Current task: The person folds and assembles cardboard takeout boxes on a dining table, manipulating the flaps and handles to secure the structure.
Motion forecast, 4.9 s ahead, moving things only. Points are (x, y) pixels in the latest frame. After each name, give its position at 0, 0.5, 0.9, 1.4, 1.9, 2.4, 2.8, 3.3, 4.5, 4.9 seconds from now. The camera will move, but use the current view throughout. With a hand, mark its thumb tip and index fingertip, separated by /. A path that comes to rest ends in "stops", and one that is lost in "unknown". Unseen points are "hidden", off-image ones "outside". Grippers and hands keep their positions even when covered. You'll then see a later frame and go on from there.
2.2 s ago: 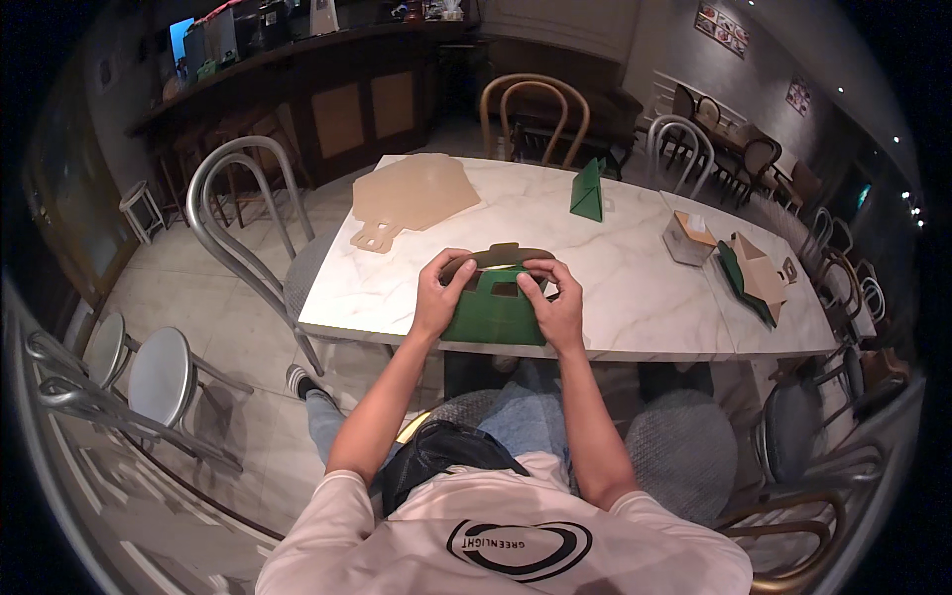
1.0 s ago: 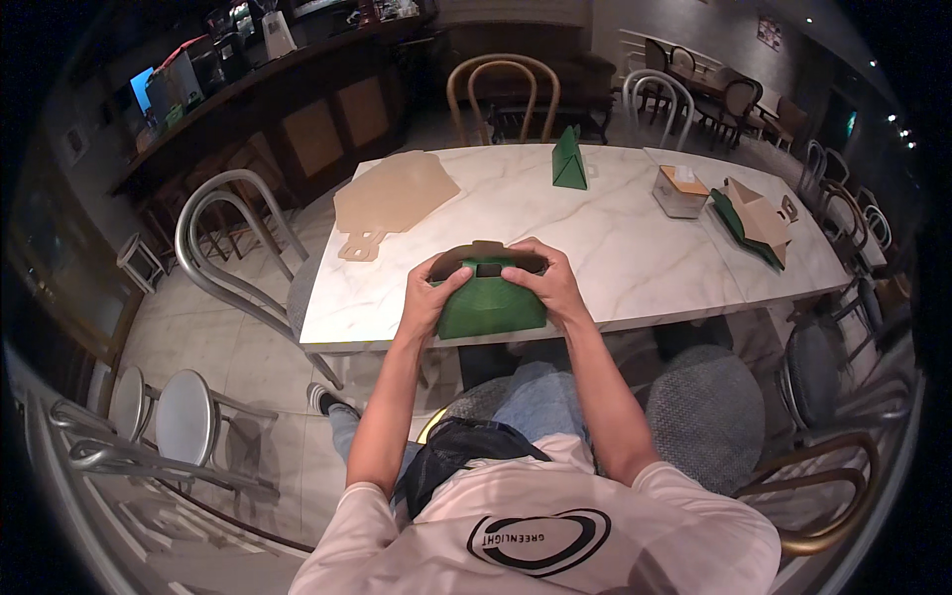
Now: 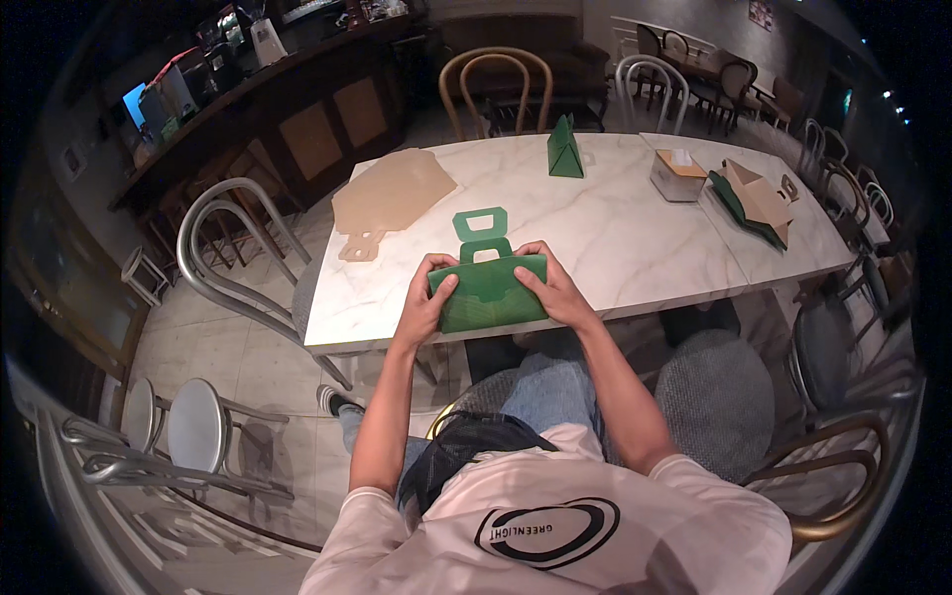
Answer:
left hand: (461, 278)/(455, 264) (463, 270)/(450, 264) (451, 271)/(448, 267) (460, 277)/(434, 243) (477, 280)/(450, 247) (476, 284)/(450, 250) (479, 296)/(453, 251) (482, 301)/(453, 261) (481, 292)/(457, 261) (476, 287)/(459, 255)
right hand: (515, 270)/(516, 256) (520, 253)/(525, 240) (526, 248)/(522, 249) (492, 281)/(505, 234) (497, 279)/(509, 232) (494, 291)/(509, 238) (495, 294)/(511, 240) (499, 297)/(515, 248) (501, 298)/(514, 245) (519, 274)/(518, 258)

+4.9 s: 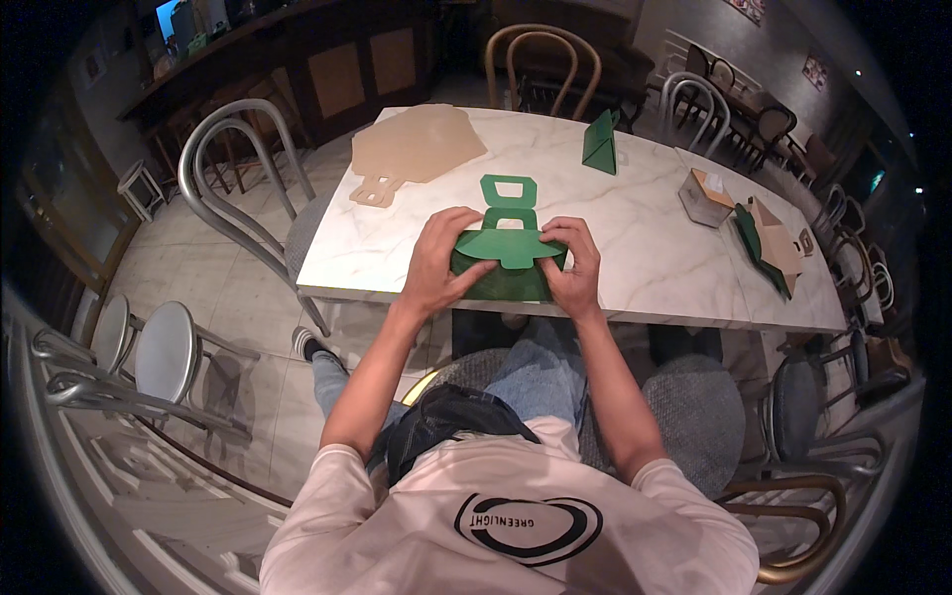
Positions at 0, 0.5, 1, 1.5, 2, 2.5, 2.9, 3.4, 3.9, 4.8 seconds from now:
green cardboard takeout box: (507, 260) (502, 267) (504, 269) (504, 264) (505, 265) (502, 262) (501, 235) (508, 268) stops
left hand: (491, 257)/(481, 221) (476, 238)/(485, 228) (470, 247)/(477, 237) (493, 285)/(476, 240) (495, 284)/(479, 224) (470, 256)/(457, 229) (489, 274)/(476, 251) (470, 249)/(483, 226) (494, 260)/(488, 242) (502, 254)/(498, 222)
right hand: (535, 254)/(540, 238) (533, 251)/(514, 231) (533, 250)/(516, 238) (526, 285)/(520, 252) (513, 283)/(531, 227) (529, 256)/(556, 212) (515, 271)/(546, 221) (541, 256)/(537, 237) (552, 262)/(530, 247) (529, 258)/(524, 231)

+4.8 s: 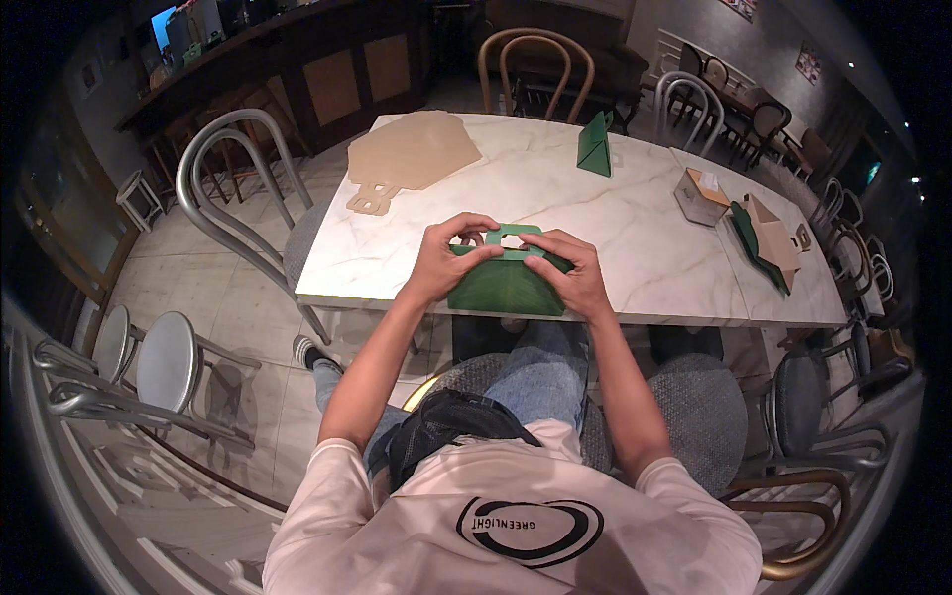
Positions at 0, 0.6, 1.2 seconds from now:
green cardboard takeout box: (506, 277) (507, 278) (545, 268)
left hand: (500, 259)/(495, 227) (494, 243)/(496, 229) (470, 255)/(454, 205)
right hand: (527, 262)/(521, 236) (533, 249)/(524, 231) (573, 284)/(582, 250)

